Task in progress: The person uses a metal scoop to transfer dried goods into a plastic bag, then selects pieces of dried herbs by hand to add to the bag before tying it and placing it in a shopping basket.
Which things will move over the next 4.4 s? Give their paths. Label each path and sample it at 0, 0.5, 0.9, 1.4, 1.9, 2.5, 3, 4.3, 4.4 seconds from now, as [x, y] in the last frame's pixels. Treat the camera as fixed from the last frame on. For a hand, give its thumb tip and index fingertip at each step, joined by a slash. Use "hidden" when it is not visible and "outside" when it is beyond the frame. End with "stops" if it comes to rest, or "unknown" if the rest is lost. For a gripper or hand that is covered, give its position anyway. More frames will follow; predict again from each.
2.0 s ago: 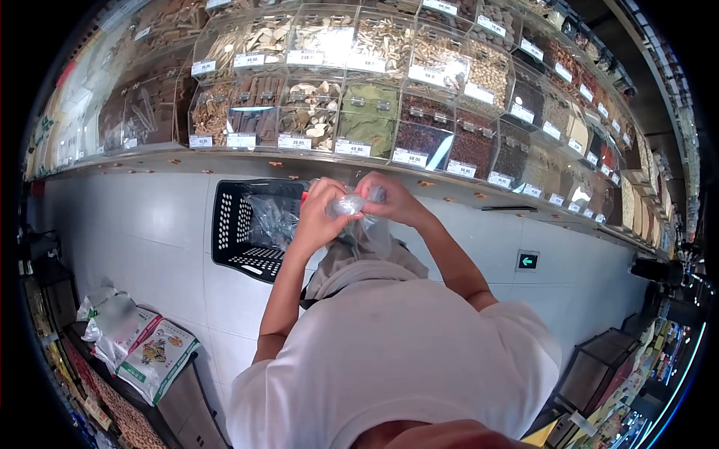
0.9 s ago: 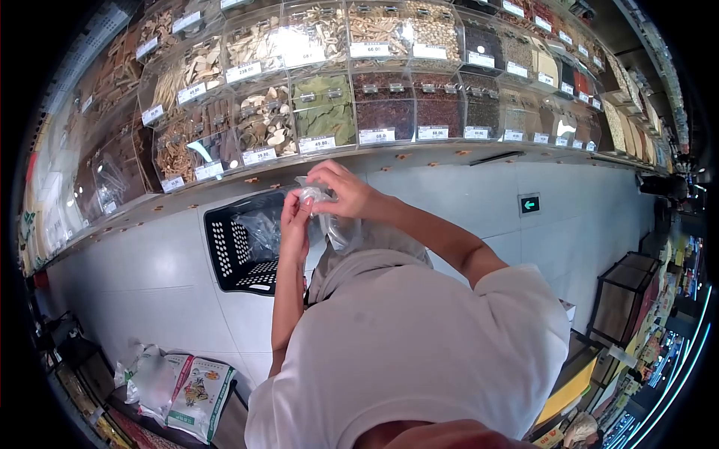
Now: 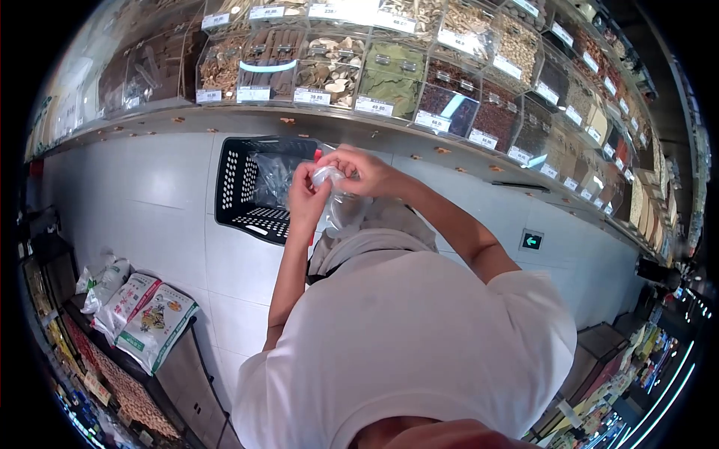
small knotted plastic bag of dried goods: [339, 199] [286, 214] [252, 195] [231, 202] [251, 203] [238, 187] stops
large clear plastic bag: [272, 180] [272, 180] [272, 180] [272, 180] [272, 180] [272, 177] [274, 178] [251, 106] [251, 102]
left hand: [332, 180]/[324, 170] [312, 187]/[297, 180] [284, 184]/[261, 169] [266, 198]/[249, 198] [290, 202]/[281, 203] [297, 203]/[292, 205] [302, 203]/[298, 203] [243, 124]/[225, 112] [244, 126]/[225, 111]
right hand: [340, 180]/[324, 163] [312, 175]/[302, 169] [278, 168]/[272, 165] [279, 184]/[268, 179] [274, 173]/[267, 167] [262, 164]/[257, 157] [259, 165]/[256, 162] [258, 36]/[247, 54] [253, 32]/[241, 49]

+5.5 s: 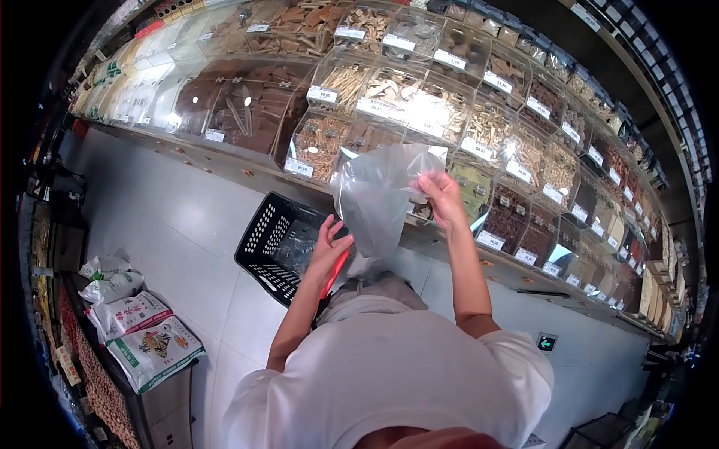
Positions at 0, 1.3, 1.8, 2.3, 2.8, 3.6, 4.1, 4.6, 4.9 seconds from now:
large clear plastic bag: [377, 200] [420, 236] [410, 232] [407, 246] [393, 238] [373, 248] [365, 249] [363, 244] [345, 234]
left hand: [350, 237]/[333, 216] [364, 239]/[364, 235] [352, 232]/[345, 239] [388, 251]/[387, 252] [347, 259]/[337, 265] [349, 254]/[354, 247] [334, 249]/[337, 248] [342, 256]/[339, 253] [308, 233]/[311, 228]
right hand: [421, 178]/[419, 177] [482, 227]/[483, 225] [479, 225]/[478, 225] [382, 267]/[386, 262] [432, 244]/[425, 247] [407, 240]/[406, 238] [402, 237]/[400, 239] [399, 217]/[395, 218] [379, 233]/[380, 230]

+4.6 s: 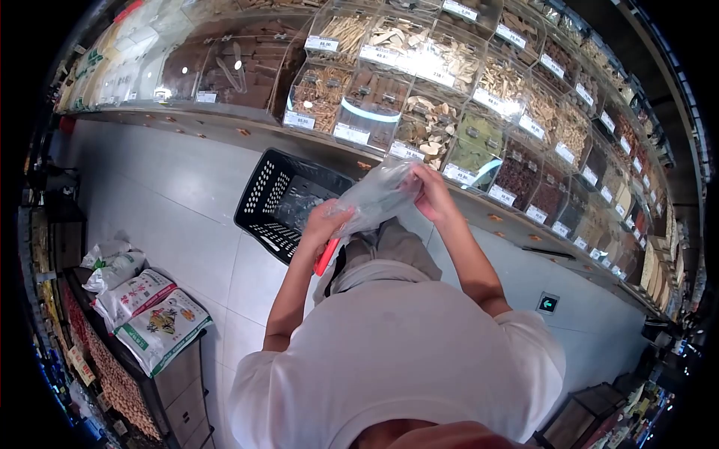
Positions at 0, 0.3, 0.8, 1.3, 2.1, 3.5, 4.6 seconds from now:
large clear plastic bag: [376, 196] [356, 188] [402, 133] [399, 115] [369, 104] [387, 114] [395, 108]
clear bin lid with price label: [394, 40] [394, 40] [394, 40] [394, 40] [394, 40] [390, 46] outside
left hand: [353, 211]/[349, 208] [314, 188]/[317, 182] [367, 163]/[369, 150] [347, 135]/[370, 121] [335, 118]/[327, 96] [362, 124]/[349, 105] [369, 122]/[355, 101]
right hand: [414, 167]/[409, 168] [393, 185]/[393, 182] [430, 101]/[431, 101] [427, 100]/[429, 103] [406, 98]/[404, 88] [385, 70]/[380, 55] outside

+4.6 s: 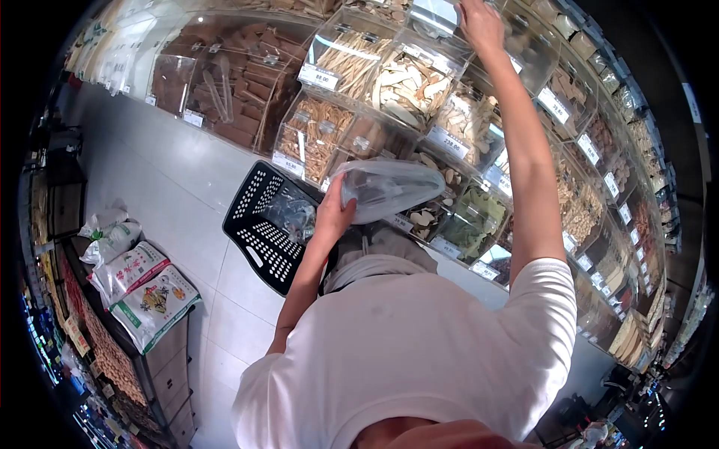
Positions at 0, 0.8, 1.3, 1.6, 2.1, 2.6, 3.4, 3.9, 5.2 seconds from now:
large clear plastic bag: [386, 189] [393, 179] [395, 179] [397, 182] [397, 187] [396, 190] [395, 182] [394, 165] [391, 172]
pale dried herb slices: hidden hidden hidden hidden hidden hidden [400, 101] [408, 114] [386, 166]
left hand: [354, 204]/[342, 174] [354, 197]/[351, 161] [355, 197]/[353, 160] [358, 198]/[357, 161] [360, 200]/[358, 165] [358, 203]/[356, 168] [359, 199]/[354, 162] [356, 185]/[350, 146] [363, 190]/[355, 151]
right hand: [460, 6]/[463, 2] [397, 80]/[391, 74] [413, 83]/[415, 80] [416, 109]/[415, 110] [406, 120]/[408, 111] [406, 101]/[408, 92] [401, 105]/[404, 94] [408, 123]/[405, 111] [383, 92]/[389, 89]

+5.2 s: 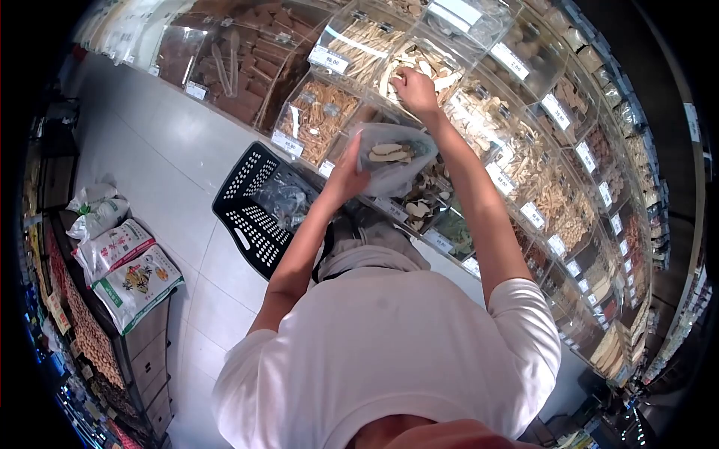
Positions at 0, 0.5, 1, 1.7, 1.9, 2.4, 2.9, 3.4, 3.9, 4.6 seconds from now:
clear bin lid with price label: [453, 21] [453, 21] [453, 21] [453, 21] [453, 21] [453, 21] [453, 21] [453, 21] [457, 15] [417, 70]
pale dried herb slice: [398, 77] [400, 72] [378, 157] [386, 148] stops
small dried herb piece: hidden hidden hidden hidden [406, 95] [422, 96] [399, 151] hidden hidden hidden
right hand: [393, 80]/[398, 78] [391, 72]/[395, 74] [377, 159]/[376, 154] [418, 96]/[419, 93] [405, 96]/[407, 89] [418, 95]/[416, 95] [400, 157]/[399, 151] [474, 48]/[483, 37] [483, 12]/[485, 10] [412, 104]/[416, 97]

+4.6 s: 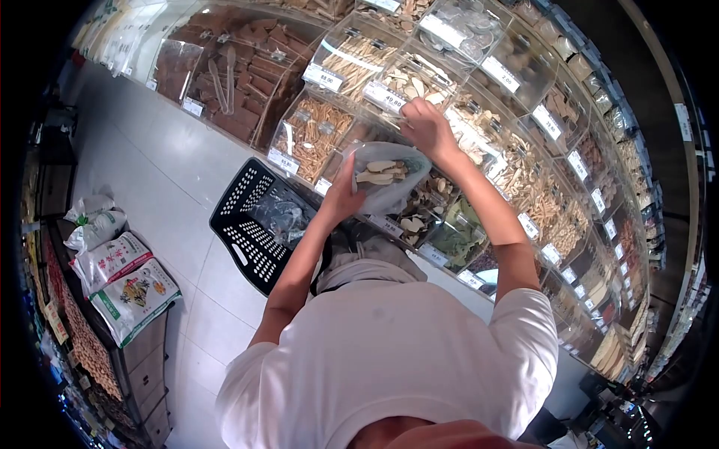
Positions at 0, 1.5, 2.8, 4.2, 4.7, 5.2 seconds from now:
large clear plastic bag: [386, 176] [389, 202] [416, 300] [426, 341] [378, 334] [427, 304]
pale dried herb slices: [379, 176] [384, 201] [411, 309] hidden hidden hidden
pale dried herb slice: [381, 166] [390, 193] hidden hidden hidden hidden
left hand: [360, 192]/[351, 152] [338, 200]/[337, 160] [338, 269]/[347, 263] [428, 339]/[435, 331] [423, 388]/[446, 392] [393, 334]/[371, 276]
right hand: [405, 122]/[409, 116] [439, 176]/[441, 162] [490, 279]/[490, 274] [456, 390]/[481, 325] [388, 312]/[381, 289] [440, 283]/[418, 285]

